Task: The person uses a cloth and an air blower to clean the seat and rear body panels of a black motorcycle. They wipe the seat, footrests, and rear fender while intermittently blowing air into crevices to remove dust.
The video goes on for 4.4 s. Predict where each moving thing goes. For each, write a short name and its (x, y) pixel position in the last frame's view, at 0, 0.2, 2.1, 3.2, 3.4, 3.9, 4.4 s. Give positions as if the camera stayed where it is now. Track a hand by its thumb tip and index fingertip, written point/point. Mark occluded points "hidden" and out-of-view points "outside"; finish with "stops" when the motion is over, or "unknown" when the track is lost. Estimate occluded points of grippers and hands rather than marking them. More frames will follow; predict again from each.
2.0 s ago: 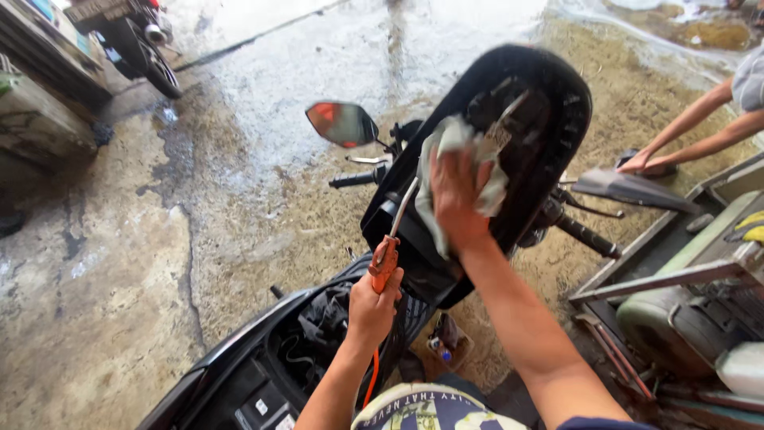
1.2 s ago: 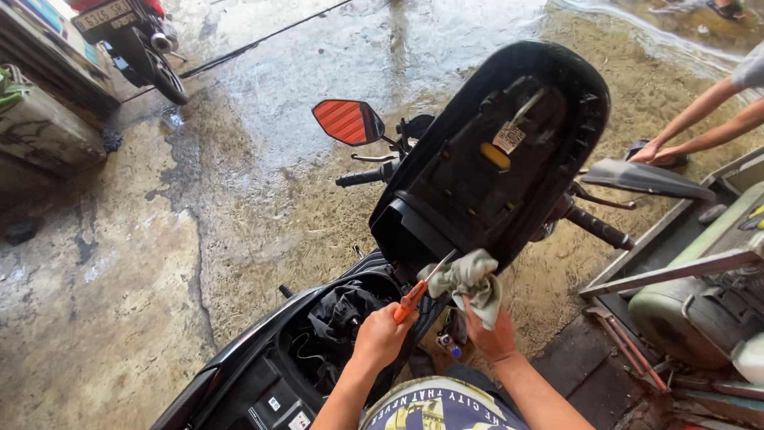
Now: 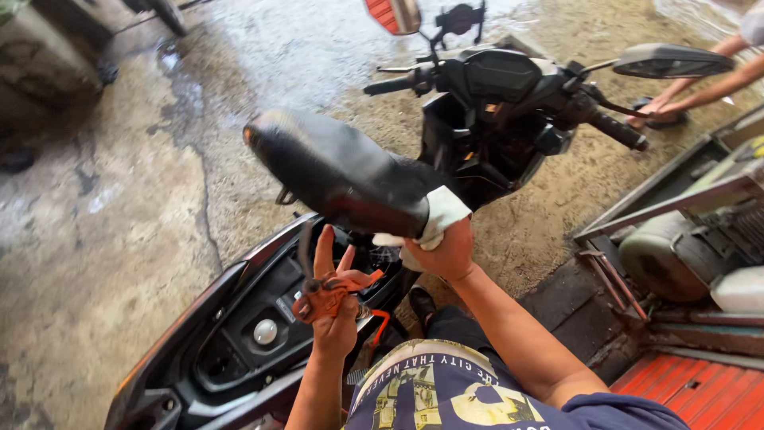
light grey cleaning cloth: (437, 219) (392, 250) (303, 282) (293, 234) (407, 174) (407, 198) (369, 211)
orange air blow gun with hose: (328, 293) (300, 321) (266, 390) (298, 327) (323, 305) (356, 285) (351, 280)
black motorcycle seat: (346, 173) (307, 221) (315, 279) stops
left hand: (353, 301)/(361, 286) (333, 309)/(325, 291) (281, 381)/(292, 376) (308, 331)/(307, 343) (332, 313)/(330, 323) (363, 293)/(359, 307) (360, 287)/(358, 301)
right hand: (410, 236)/(421, 208) (386, 235)/(386, 222) (302, 316)/(283, 291) (329, 244)/(323, 241) (383, 207)/(383, 199) (399, 202)/(399, 196) (351, 209)/(348, 206)

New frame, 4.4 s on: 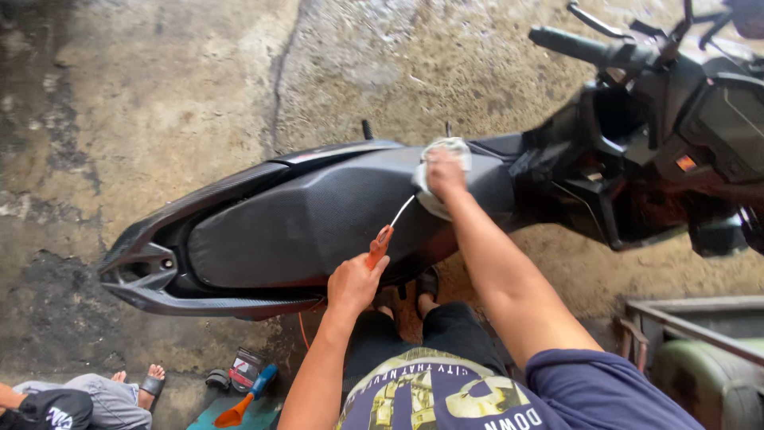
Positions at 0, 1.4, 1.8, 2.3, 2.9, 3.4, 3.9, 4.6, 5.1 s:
light grey cleaning cloth: (439, 173) (391, 245) (413, 263) (519, 306) (585, 349) (563, 332) (630, 296) (593, 237) (601, 237)
orange air blow gun with hose: (380, 245) (290, 328) (337, 310) (471, 284) (531, 289) (588, 304) (547, 272) (554, 209) (539, 199)
left hand: (384, 259)/(375, 267) (293, 345)/(292, 345) (341, 330)/(335, 336) (480, 307)/(478, 305) (537, 324)/(546, 310) (575, 315)/(583, 301) (558, 285)/(532, 290) (563, 221)/(539, 226) (547, 210)/(526, 213)
right hand: (423, 161)/(421, 154) (392, 278)/(379, 260) (418, 263)/(418, 252) (518, 303)/(499, 282) (604, 329)/(578, 304) (553, 311)/(529, 313) (581, 277)/(583, 271) (566, 223)/(578, 215) (566, 212)/(580, 203)

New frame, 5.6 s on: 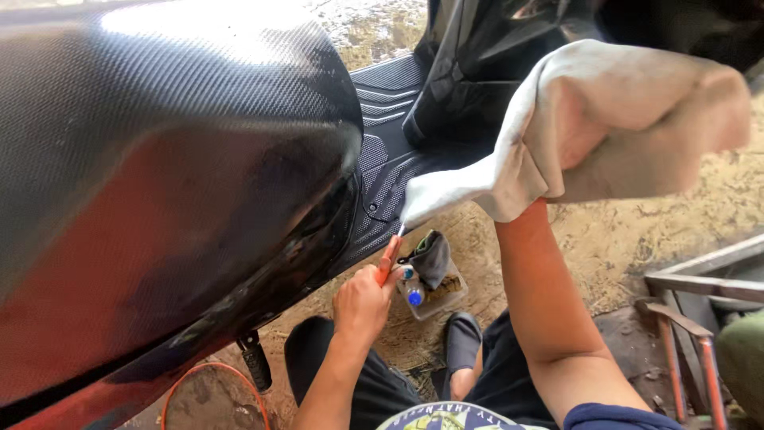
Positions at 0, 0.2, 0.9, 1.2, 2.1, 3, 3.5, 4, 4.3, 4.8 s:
light grey cleaning cloth: (591, 125) (587, 142) (500, 207) (463, 230) (426, 162) (468, 159) (372, 175) (361, 188) (354, 196) (340, 224)
orange air blow gun with hose: (389, 257) (412, 258) (363, 255) (358, 256) (360, 265) (385, 260) (338, 297) (341, 295) (341, 300) (318, 344)
left hand: (403, 270)/(383, 278) (417, 275)/(395, 278) (375, 271)/(356, 285) (370, 270)/(353, 283) (373, 272)/(362, 281) (396, 271)/(382, 286) (354, 302)/(339, 283) (356, 302)/(347, 293) (360, 304)/(349, 287) (335, 339)/(331, 334)
right hand: (487, 123)/(507, 98) (483, 166)/(505, 141) (457, 204)/(485, 177) (425, 219)/(450, 192) (358, 181)/(368, 153) (464, 189)/(458, 173) (381, 178)/(374, 176) (367, 149)/(358, 142) (362, 172)/(357, 173) (327, 241)/(329, 235)

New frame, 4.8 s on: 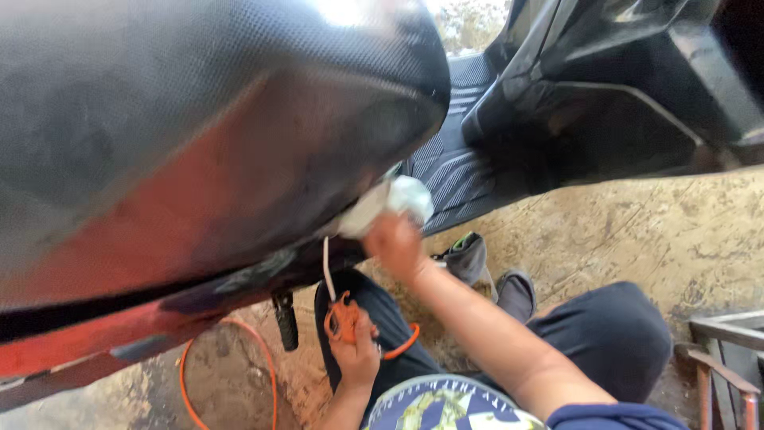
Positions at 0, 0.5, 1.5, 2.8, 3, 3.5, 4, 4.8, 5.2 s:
light grey cleaning cloth: (388, 205) (398, 186) (538, 100) (526, 183) (613, 186) (632, 180) (537, 199) (439, 236) (432, 251)
orange air blow gun with hose: (344, 320) (372, 300) (464, 256) (474, 266) (491, 277) (491, 254) (491, 266) (401, 269) (368, 289)
left hand: (360, 319)/(357, 314) (389, 304)/(386, 288) (476, 268)/(473, 238) (487, 283)/(481, 260) (505, 294)/(500, 278) (500, 275)/(500, 252) (500, 284)/(483, 277) (413, 281)/(400, 290) (381, 302)/(367, 314)
right hand: (373, 220)/(375, 214) (400, 193)/(405, 187) (531, 109)/(552, 83) (540, 187)/(546, 185) (626, 198)/(634, 205) (595, 184)/(604, 190) (565, 180)/(556, 181) (430, 228)/(422, 228) (443, 222)/(436, 228)

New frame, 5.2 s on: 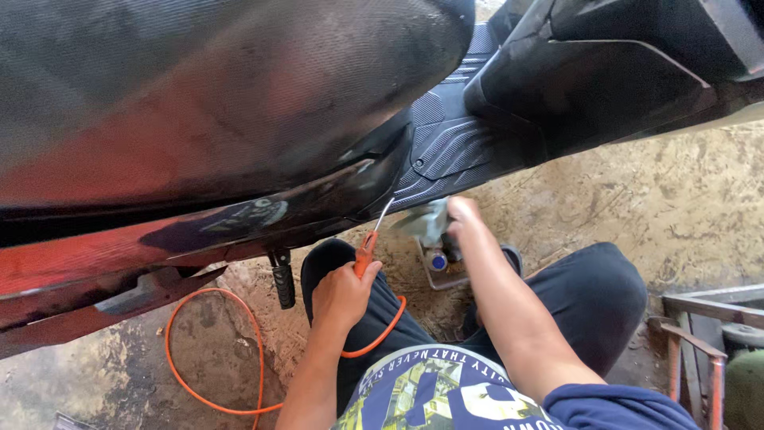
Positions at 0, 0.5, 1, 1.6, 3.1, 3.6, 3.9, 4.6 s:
light grey cleaning cloth: (426, 222) (445, 212) (446, 163) (450, 159) (447, 159) (400, 149) (408, 141) (379, 160)
orange air blow gun with hose: (365, 252) (392, 205) (405, 187) (414, 152) (412, 165) (371, 239) (370, 256) (356, 287)
left hand: (378, 263)/(363, 277) (408, 220)/(394, 230) (413, 195)/(398, 208) (426, 165)/(408, 174) (429, 165)/(422, 184) (390, 241)/(378, 218) (389, 259)/(388, 263) (375, 282)/(378, 279)
right hand: (438, 194)/(431, 200) (462, 189)/(457, 193) (422, 190)/(423, 171) (418, 187)/(421, 165) (429, 183)/(427, 166) (421, 134)/(420, 119) (430, 104)/(437, 92) (353, 187)/(352, 172)

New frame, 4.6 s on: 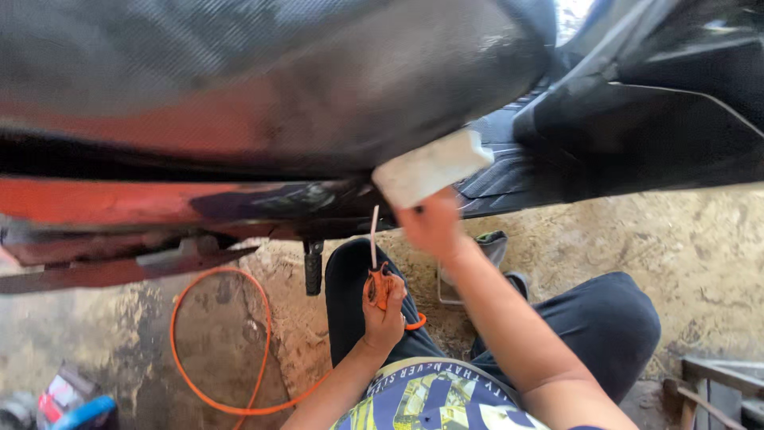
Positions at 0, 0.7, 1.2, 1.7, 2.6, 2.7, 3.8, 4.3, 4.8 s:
light grey cleaning cloth: (430, 167) (406, 197) (471, 180) (474, 172) (337, 234) (290, 238) (290, 243) (312, 254) (317, 248)
orange air blow gun with hose: (378, 288) (384, 295) (403, 286) (396, 258) (360, 297) (336, 299) (323, 294) (335, 266) (331, 275)
left hand: (397, 286)/(400, 284) (398, 293)/(404, 291) (419, 284)/(418, 277) (411, 260)/(408, 249) (372, 292)/(382, 285) (351, 294)/(364, 290) (340, 288)/(337, 277) (373, 291)/(354, 271) (304, 271)/(308, 258)
right hand: (400, 189)/(403, 174) (400, 220)/(400, 201) (451, 170)/(460, 157) (450, 178)/(453, 163) (334, 247)/(343, 246) (303, 245)/(304, 244) (330, 257)/(321, 235) (338, 280)/(348, 258) (342, 290)/(328, 261)

